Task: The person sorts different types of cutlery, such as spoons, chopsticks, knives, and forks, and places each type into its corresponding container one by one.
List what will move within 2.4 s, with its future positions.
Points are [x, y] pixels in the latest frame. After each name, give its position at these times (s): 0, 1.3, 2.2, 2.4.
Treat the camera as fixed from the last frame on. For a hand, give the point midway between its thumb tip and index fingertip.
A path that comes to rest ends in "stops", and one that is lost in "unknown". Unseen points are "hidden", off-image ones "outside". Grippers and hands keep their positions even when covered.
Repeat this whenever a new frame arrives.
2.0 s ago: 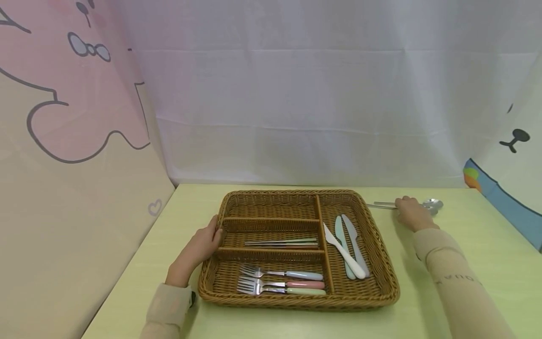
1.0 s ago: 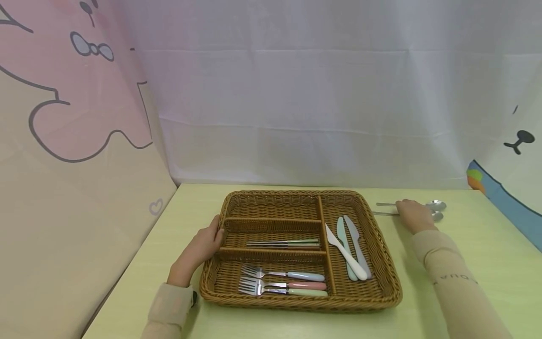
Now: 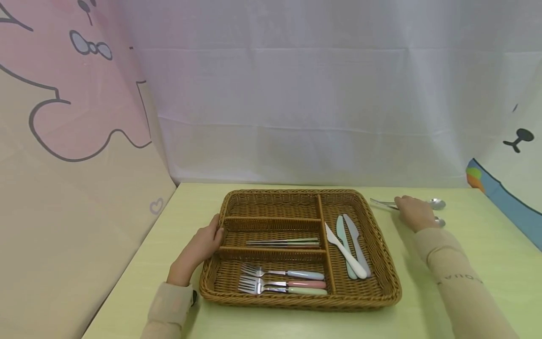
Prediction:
long-handled metal spoon: [407, 212] [377, 191] [331, 196] hidden
right hand: [402, 210] [370, 192] [321, 195] unknown

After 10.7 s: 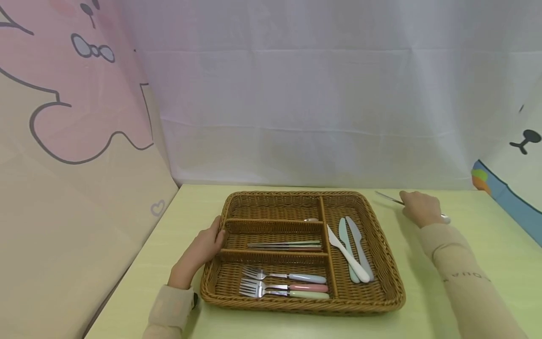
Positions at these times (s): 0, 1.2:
long-handled metal spoon: [413, 206] [367, 191]
right hand: [408, 208] [360, 192]

